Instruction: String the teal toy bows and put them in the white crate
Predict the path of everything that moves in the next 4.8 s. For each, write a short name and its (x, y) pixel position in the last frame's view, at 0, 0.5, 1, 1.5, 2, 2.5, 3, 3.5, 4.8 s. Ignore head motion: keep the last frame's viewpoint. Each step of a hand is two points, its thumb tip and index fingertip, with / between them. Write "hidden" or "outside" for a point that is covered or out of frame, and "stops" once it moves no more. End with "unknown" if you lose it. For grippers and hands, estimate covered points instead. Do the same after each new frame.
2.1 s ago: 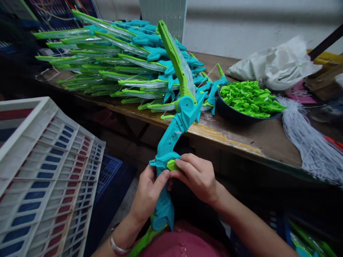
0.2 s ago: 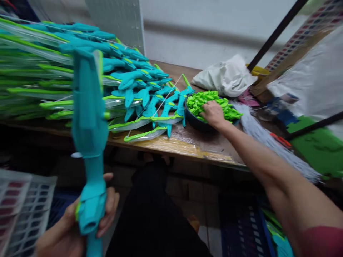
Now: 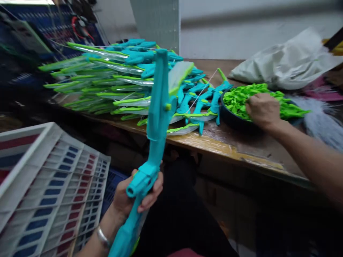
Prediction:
teal and green toy bow: (144, 180) (159, 187) (169, 204) (173, 210) (187, 227) (191, 242) (190, 238) outside outside
green plastic cap: hidden (175, 213) (181, 230) (188, 233) (183, 239) (193, 248) (185, 237) outside outside
left hand: (138, 169)/(161, 165) (161, 182)/(172, 196) (174, 201)/(177, 213) (174, 205)/(177, 216) (186, 227)/(188, 223) (198, 251)/(195, 237) (191, 234)/(189, 218) outside/(182, 238) outside
right hand: (238, 99)/(243, 109) (183, 214)/(175, 218) (190, 226)/(180, 227) (189, 236)/(187, 222) outside outside outside outside outside

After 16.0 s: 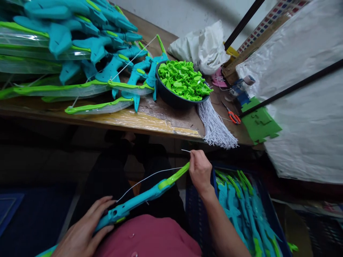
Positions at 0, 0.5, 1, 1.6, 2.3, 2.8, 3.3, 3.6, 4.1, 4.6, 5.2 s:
teal and green toy bow: (118, 213) (131, 203) (131, 215) (128, 253) (133, 239) (131, 232) (129, 226) (136, 229) (144, 218) stops
green plastic cap: (120, 220) (132, 209) hidden hidden hidden hidden hidden hidden hidden hidden hidden
white bowstring: (153, 175) (167, 177) (175, 188) outside outside outside (140, 206) (133, 206) (142, 195) (141, 197) (144, 195)
right hand: (192, 154)/(187, 154) (204, 168)/(200, 167) (133, 183)/(125, 180) outside outside outside outside (47, 241)/outside (40, 256)/outside (28, 247)/(44, 250) outside

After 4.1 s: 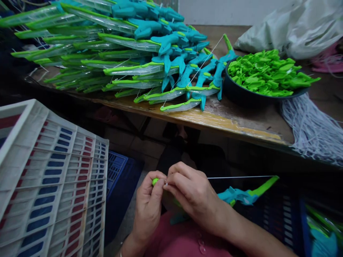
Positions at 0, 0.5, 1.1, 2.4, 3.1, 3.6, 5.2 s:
teal and green toy bow: (221, 198) (224, 200) (223, 199) (218, 201) (216, 204) (209, 210) (212, 208)
white bowstring: (222, 178) (224, 178) (225, 178) (222, 182) (222, 189) (213, 192) (218, 188)
left hand: (161, 180)/(164, 182) (163, 179)/(167, 177) (162, 183)/(166, 182) (159, 186)/(160, 197) (161, 185)/(165, 192) (157, 189)/(158, 201) (160, 184)/(162, 194)
right hand: (167, 185)/(169, 192) (167, 175)/(172, 181) (167, 187)/(171, 192) (167, 194)/(163, 192) (168, 197)/(164, 205) (163, 198)/(161, 209) (165, 194)/(163, 192)

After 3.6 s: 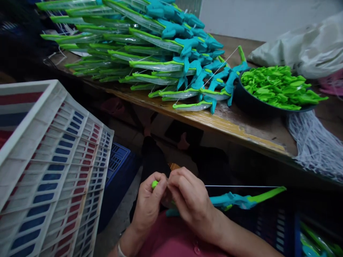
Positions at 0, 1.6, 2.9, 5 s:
teal and green toy bow: (214, 203) (217, 201) (315, 157) hidden
white bowstring: (221, 186) (225, 182) (293, 112) hidden
left hand: (165, 178)/(165, 190) (168, 174)/(168, 184) (117, 101)/(120, 119) unknown
right hand: (172, 185)/(171, 194) (175, 182)/(173, 180) unknown

